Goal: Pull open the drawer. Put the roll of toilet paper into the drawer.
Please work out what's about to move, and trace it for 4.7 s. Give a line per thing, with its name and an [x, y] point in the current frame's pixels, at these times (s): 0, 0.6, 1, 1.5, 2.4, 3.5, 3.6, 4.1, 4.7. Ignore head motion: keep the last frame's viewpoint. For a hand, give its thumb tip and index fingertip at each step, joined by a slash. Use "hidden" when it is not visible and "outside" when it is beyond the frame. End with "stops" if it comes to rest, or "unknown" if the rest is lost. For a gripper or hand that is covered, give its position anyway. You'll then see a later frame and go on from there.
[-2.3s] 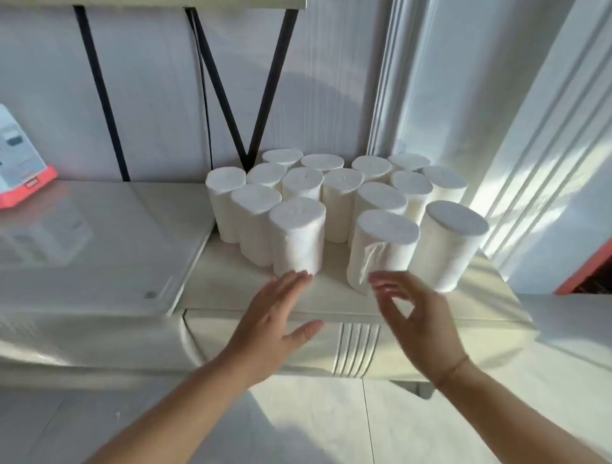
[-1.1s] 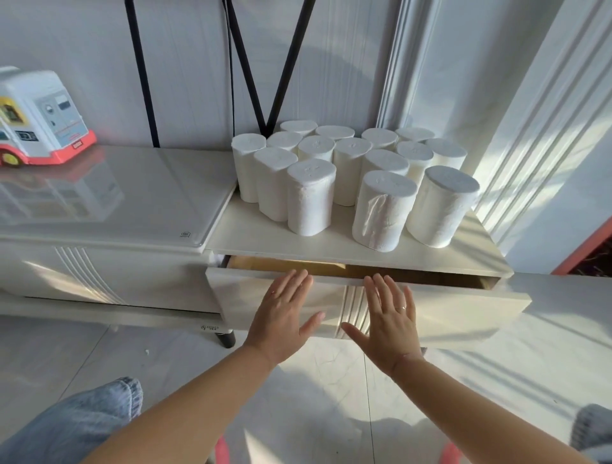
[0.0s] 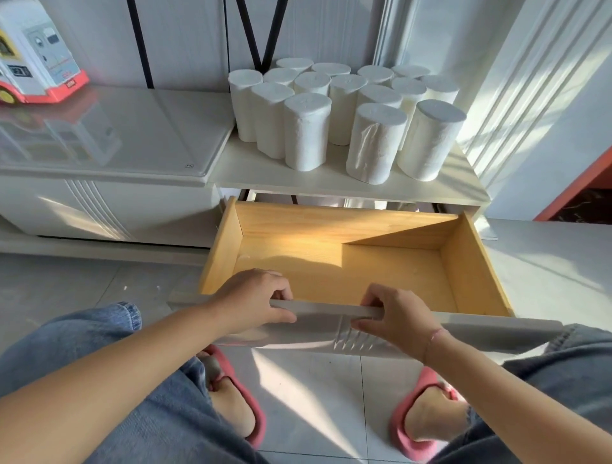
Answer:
wooden drawer with cream front: [354, 282] [339, 284] stops
white toilet paper roll: [375, 144] [375, 144] [373, 141] [285, 231] [256, 220] [251, 206] stops
white toilet paper roll: [306, 131] [306, 131] [306, 131] [306, 131] [306, 131] [301, 158] [303, 178] [302, 240] [281, 257]
left hand: [298, 315]/[288, 303] [252, 242]/[248, 222] [247, 241]/[231, 196] [246, 217]/[233, 191] [262, 225]/[253, 200] [257, 224]/[253, 200] [256, 224]/[252, 200] [256, 223]/[256, 203] [250, 218]/[256, 204]
right hand: [351, 322]/[364, 311] [363, 196]/[388, 174] [360, 141]/[391, 126] [284, 251]/[291, 214] [261, 221]/[267, 236] [286, 175]/[311, 141] [290, 205]/[304, 166] [299, 266]/[311, 221] [289, 251]/[303, 258]

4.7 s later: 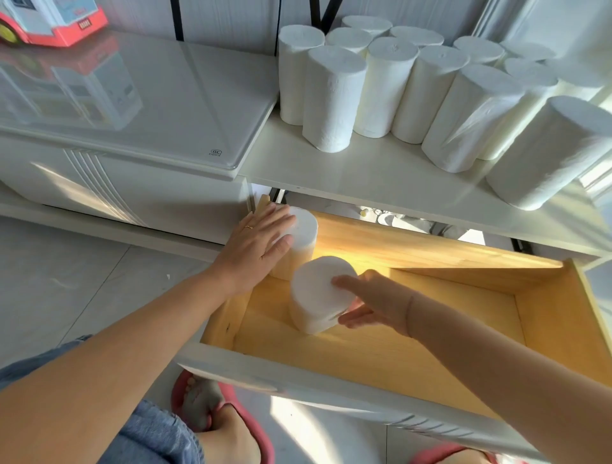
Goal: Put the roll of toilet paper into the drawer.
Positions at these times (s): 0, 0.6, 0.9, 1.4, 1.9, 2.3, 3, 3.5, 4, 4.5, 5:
white toilet paper roll: [321, 292] [280, 285] [282, 275] stops
white toilet paper roll: [333, 99] [333, 99] [333, 99] [332, 97] [376, 192] [357, 277] [322, 336] [258, 324] [266, 331] stops
white toilet paper roll: [549, 152] [549, 152] [549, 152] [549, 152] [549, 152] [549, 152] [549, 152] [549, 152] [549, 152] [547, 152] [390, 257]
left hand: [287, 234]/[294, 212] [290, 238]/[293, 211] [291, 240]/[294, 209] [292, 242]/[295, 211] [292, 242]/[294, 209] [292, 243]/[295, 210] [292, 242]/[295, 210] [292, 243]/[294, 210] [335, 255]/[328, 214] [347, 247]/[336, 209] [343, 247]/[334, 209]
right hand: [330, 281]/[344, 287] [282, 273]/[288, 297] [334, 155]/[357, 146] [318, 98]/[357, 84] [369, 218]/[380, 173] [363, 308]/[362, 255] [331, 332]/[317, 319] [271, 320]/[279, 332] [500, 175]/[547, 172] [520, 155]/[571, 147] [389, 292]/[391, 233]

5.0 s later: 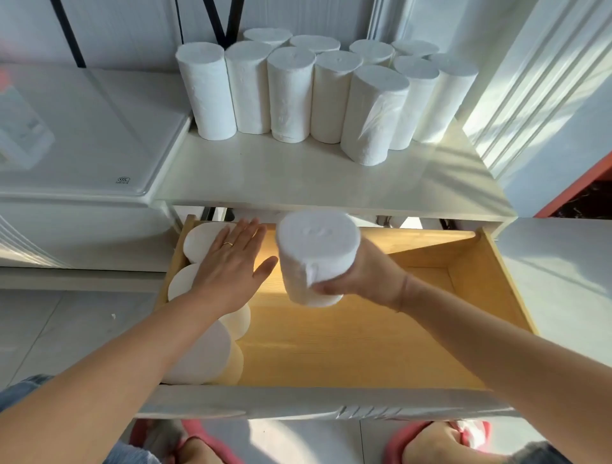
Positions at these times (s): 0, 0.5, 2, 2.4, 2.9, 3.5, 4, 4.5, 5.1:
white toilet paper roll: [317, 256] [311, 271] [286, 250] stops
white toilet paper roll: [373, 115] [373, 115] [372, 112] [355, 157] [341, 282] [298, 304] [274, 304] [280, 301] [280, 301]
left hand: [273, 254]/[261, 218] [264, 253]/[258, 219] [265, 258]/[268, 222] [264, 259]/[267, 222] [266, 259]/[267, 222] [264, 259]/[267, 222] [263, 260]/[266, 223] [271, 259]/[274, 223] [285, 250]/[286, 214]
right hand: [318, 290]/[314, 233] [314, 271]/[318, 265] [355, 107]/[390, 104] [344, 170]/[360, 130] [348, 312]/[339, 258] [305, 315]/[299, 289] [283, 298]/[286, 310] [327, 135]/[354, 123] [311, 110]/[352, 87]

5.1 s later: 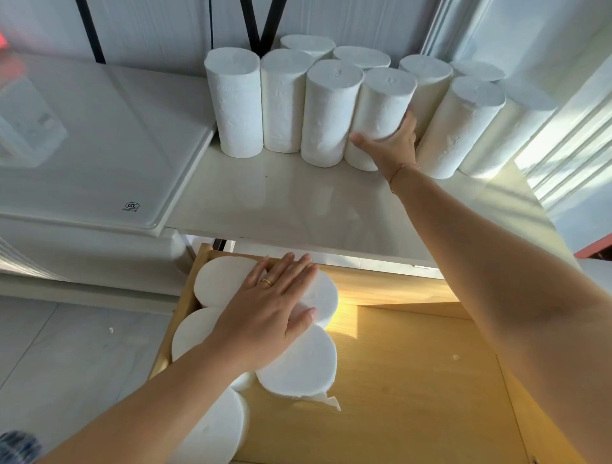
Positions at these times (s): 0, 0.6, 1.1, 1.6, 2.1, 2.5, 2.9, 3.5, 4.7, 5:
white toilet paper roll: [381, 117] [384, 129] [435, 247] [391, 397] [333, 447] [286, 435] stops
white toilet paper roll: [330, 113] [330, 113] [330, 113] [330, 113] [330, 113] [330, 113] [330, 113] [322, 120] [376, 343] [369, 331]
left hand: [313, 304]/[315, 258] [313, 305]/[315, 257] [311, 311]/[313, 262] [310, 337]/[309, 277] [311, 334]/[309, 277] [310, 327]/[310, 274] [308, 309]/[307, 261] [309, 309]/[309, 257] [334, 342]/[339, 289] [335, 340]/[350, 297]
right hand: [351, 134]/[399, 109] [356, 131]/[402, 110] [427, 275]/[436, 212] [419, 441]/[381, 360] [340, 442]/[326, 414] [299, 426]/[301, 412] [333, 183]/[371, 158] [293, 121]/[350, 105] [383, 347]/[390, 320] [377, 317]/[377, 321]

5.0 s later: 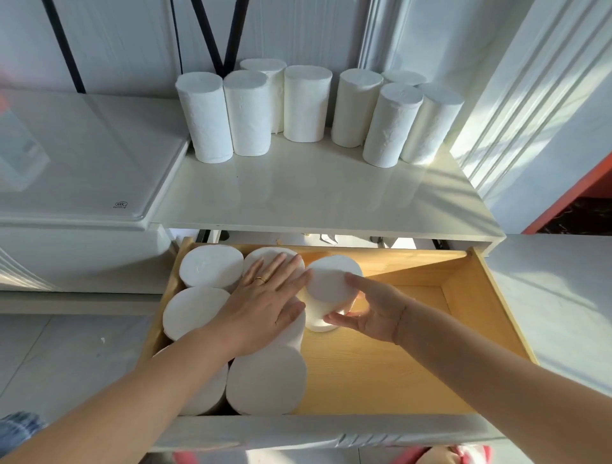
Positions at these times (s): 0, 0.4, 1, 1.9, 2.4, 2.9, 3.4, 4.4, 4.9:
white toilet paper roll: [331, 290] [330, 278] [335, 272] stops
white toilet paper roll: [392, 124] [392, 124] [392, 124] [392, 164] [410, 291] [395, 308] [336, 325] stops
white toilet paper roll: [431, 123] [431, 123] [431, 123] [431, 123] [431, 123] [431, 123] [431, 123] [428, 122] [418, 133]
left hand: [302, 298]/[312, 262] [301, 293]/[308, 257] [330, 278]/[332, 240] [331, 277]/[333, 238] [329, 274]/[334, 242] [328, 284]/[332, 247] [320, 281]/[326, 248] [376, 279]/[372, 241] [376, 279]/[373, 240]
right hand: [338, 280]/[341, 287] [341, 270]/[341, 279] [380, 138]/[416, 132] [380, 182]/[401, 160] [418, 319]/[408, 265] [412, 291]/[400, 285] [337, 316]/[337, 322] [408, 127]/[449, 123] [405, 135]/[434, 121]

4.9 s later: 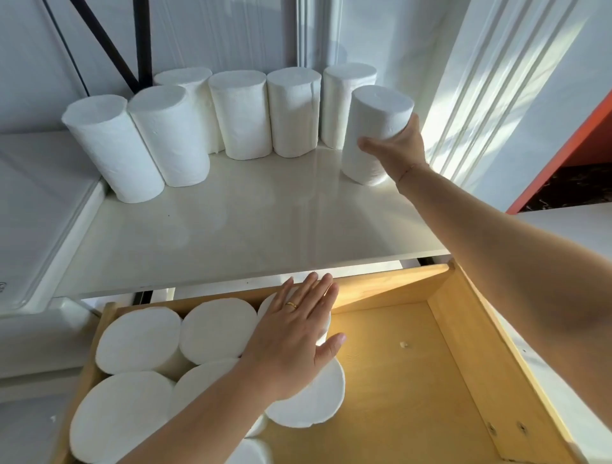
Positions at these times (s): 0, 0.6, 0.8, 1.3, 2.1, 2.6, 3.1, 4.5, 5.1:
white toilet paper roll: [376, 134] [404, 315] [383, 346] [387, 373] [313, 456] [318, 450] stops
white toilet paper roll: [171, 136] [171, 136] [171, 136] [171, 136] [171, 136] [171, 136] [170, 135] [395, 301] [371, 337]
left hand: [343, 328]/[337, 275] [345, 351]/[325, 281] [340, 346]/[326, 283] [319, 386]/[311, 311] [310, 389]/[305, 317] [225, 327]/[207, 272] [191, 289]/[175, 252] [328, 345]/[314, 290] [357, 361]/[334, 295]
right hand: [360, 139]/[391, 118] [424, 352]/[389, 286] [403, 384]/[371, 316] [385, 359]/[372, 337] [310, 457]/outside [234, 300]/[260, 308] [146, 149]/[202, 115] [380, 352]/[376, 270] [380, 322]/[389, 299]

